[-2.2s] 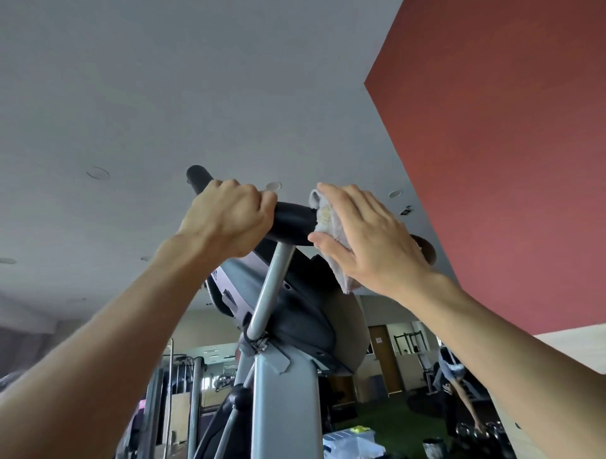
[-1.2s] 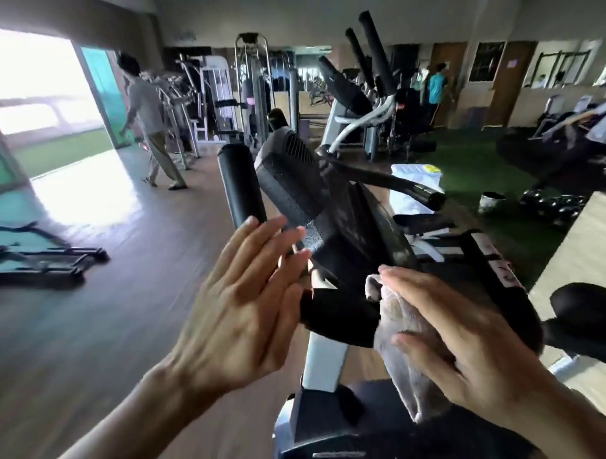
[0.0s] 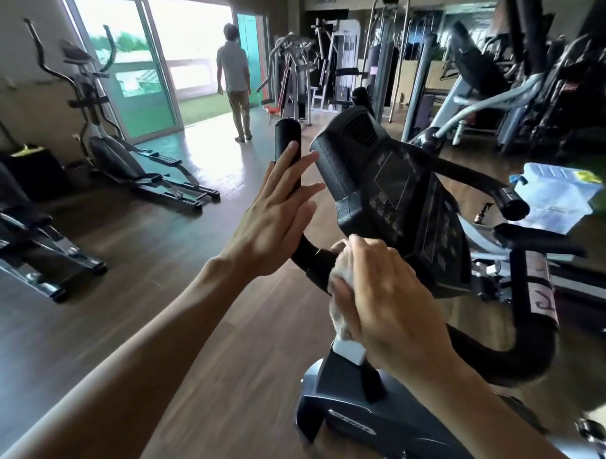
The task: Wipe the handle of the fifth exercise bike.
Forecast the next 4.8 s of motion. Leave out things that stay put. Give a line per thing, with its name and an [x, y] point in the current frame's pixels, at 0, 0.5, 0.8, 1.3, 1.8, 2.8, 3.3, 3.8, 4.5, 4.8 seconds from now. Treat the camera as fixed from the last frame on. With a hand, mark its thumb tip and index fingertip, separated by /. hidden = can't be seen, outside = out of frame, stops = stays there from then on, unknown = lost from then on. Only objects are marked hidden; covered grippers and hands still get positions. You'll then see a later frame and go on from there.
small pale cleaning cloth: [342, 279] [402, 324] [372, 298] [481, 364] [520, 375] [542, 304] [542, 329] [537, 338] [540, 313] [527, 323]
left hand: [309, 199]/[320, 187] [353, 218]/[353, 220] [346, 223]/[342, 225] [385, 257]/[369, 252] [378, 263]/[355, 262] [412, 293]/[386, 264] [436, 301]/[384, 268] [415, 308]/[382, 268] [419, 310]/[384, 271] [428, 307]/[382, 278]
right hand: [337, 273]/[355, 244] [401, 327]/[415, 283] [377, 300]/[385, 259] [489, 365]/[467, 315] [523, 381]/[493, 340] [544, 308]/[515, 295] [550, 339]/[514, 315] [545, 351]/[511, 323] [544, 323]/[515, 293] [532, 328]/[504, 306]

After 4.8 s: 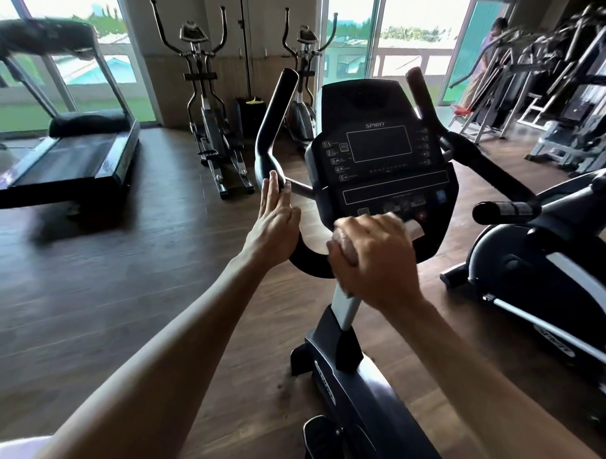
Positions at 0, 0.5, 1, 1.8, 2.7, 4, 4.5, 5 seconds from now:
small pale cleaning cloth: [345, 246] [288, 247] [224, 248] [186, 190] [268, 134] [475, 128] [521, 150] [577, 146]
left hand: [292, 204]/[285, 181] [287, 216]/[282, 189] [191, 235]/[196, 223] [159, 193]/[164, 198] [263, 134]/[265, 138] [471, 123]/[469, 141] [533, 136]/[541, 146] [566, 134]/[577, 150]
right hand: [334, 240]/[342, 231] [295, 256]/[314, 233] [206, 242]/[221, 216] [174, 181]/[189, 180] [265, 124]/[274, 127] [459, 134]/[489, 122] [520, 148]/[524, 154] [538, 161]/[555, 152]

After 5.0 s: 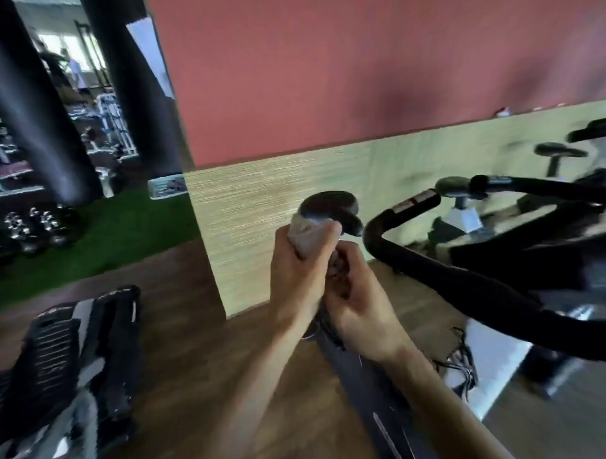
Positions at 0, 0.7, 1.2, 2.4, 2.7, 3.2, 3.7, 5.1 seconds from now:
small pale cleaning cloth: [308, 237] outside outside outside outside outside outside outside
left hand: [336, 224]/[317, 229] outside outside outside outside outside outside outside
right hand: [325, 290]/[322, 259] outside outside outside outside outside outside outside

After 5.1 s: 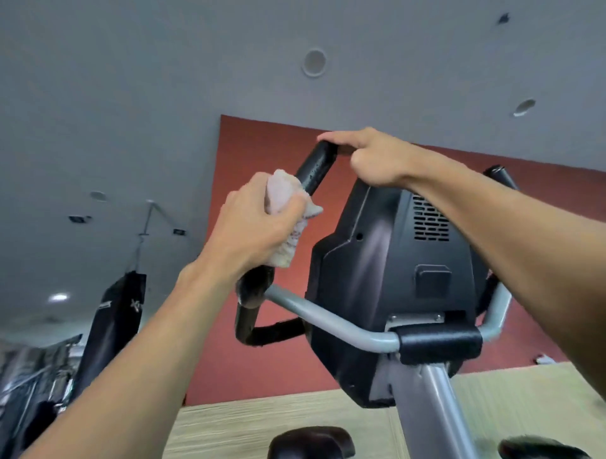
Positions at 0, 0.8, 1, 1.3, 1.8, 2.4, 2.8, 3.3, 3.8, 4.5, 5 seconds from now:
small pale cleaning cloth: [287, 210] [334, 156] [324, 167] [280, 230] [280, 228] [247, 271] [253, 284] [247, 300] [244, 299] [242, 305] [251, 322]
left hand: [304, 195]/[292, 200] [352, 163]/[316, 147] [342, 173]/[302, 150] [307, 234]/[259, 201] [306, 234]/[267, 200] [269, 274]/[250, 263] [273, 293]/[245, 253] [264, 310]/[247, 273] [259, 314]/[243, 276] [253, 322]/[241, 305] [257, 323]/[237, 301]
right hand: [361, 159]/[318, 142] [371, 179]/[323, 146] [379, 183]/[326, 146] [351, 192]/[311, 142] [303, 188]/[280, 178] [265, 210]/[275, 215] [242, 236]/[256, 239] [237, 242]/[261, 239] [220, 257]/[260, 251] [231, 259]/[252, 263] [230, 260]/[251, 262]

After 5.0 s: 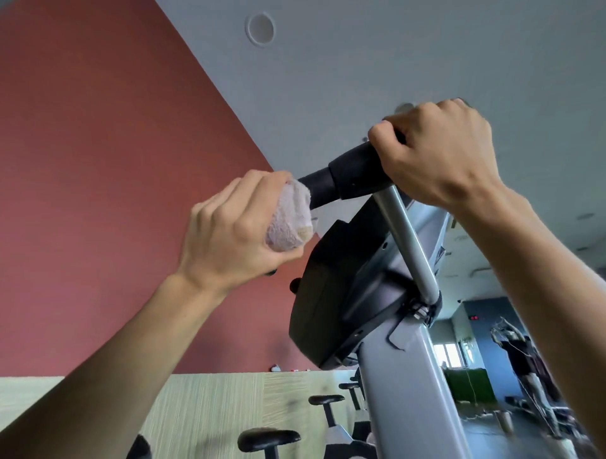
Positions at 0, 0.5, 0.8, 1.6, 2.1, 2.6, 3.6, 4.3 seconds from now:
small pale cleaning cloth: [292, 218] [327, 192] [284, 219] [245, 274] [253, 274] [235, 244] [327, 199] [323, 188]
left hand: [312, 224]/[282, 180] [343, 213]/[292, 184] [300, 226]/[265, 189] [265, 268]/[235, 243] [270, 270]/[240, 245] [246, 238]/[218, 213] [316, 220]/[297, 158] [352, 207]/[307, 191]
right hand: [386, 122]/[419, 145] [355, 125]/[382, 144] [277, 152]/[310, 166] [235, 187]/[270, 194] [242, 188]/[275, 192] [233, 183]/[240, 193] [406, 123]/[390, 125] [399, 124]/[409, 157]

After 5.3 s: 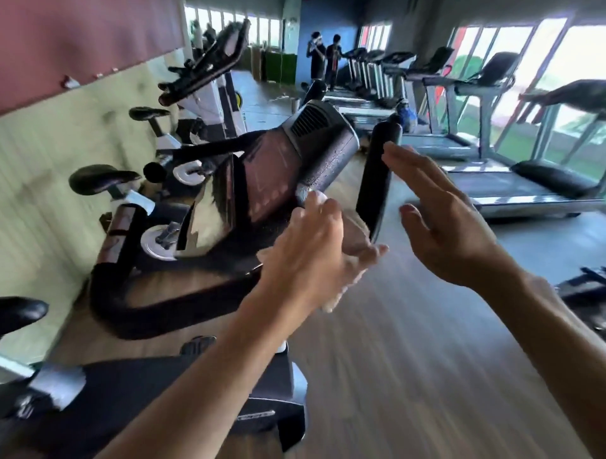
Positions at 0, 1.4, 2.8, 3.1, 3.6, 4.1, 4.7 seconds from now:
small pale cleaning cloth: [351, 241] [259, 280] [92, 278] [113, 241] [107, 273] [102, 279] [102, 314]
left hand: [388, 245]/[338, 219] [270, 271]/[264, 245] [84, 263]/[148, 251] [108, 234]/[138, 239] [94, 274]/[134, 258] [85, 283]/[132, 265] [82, 326]/[133, 289]
right hand: [408, 207]/[390, 153] [378, 251]/[348, 227] [171, 250]/[176, 247] [150, 245]/[169, 246] [150, 259]/[169, 254] [153, 260]/[167, 251] [165, 273]/[174, 256]

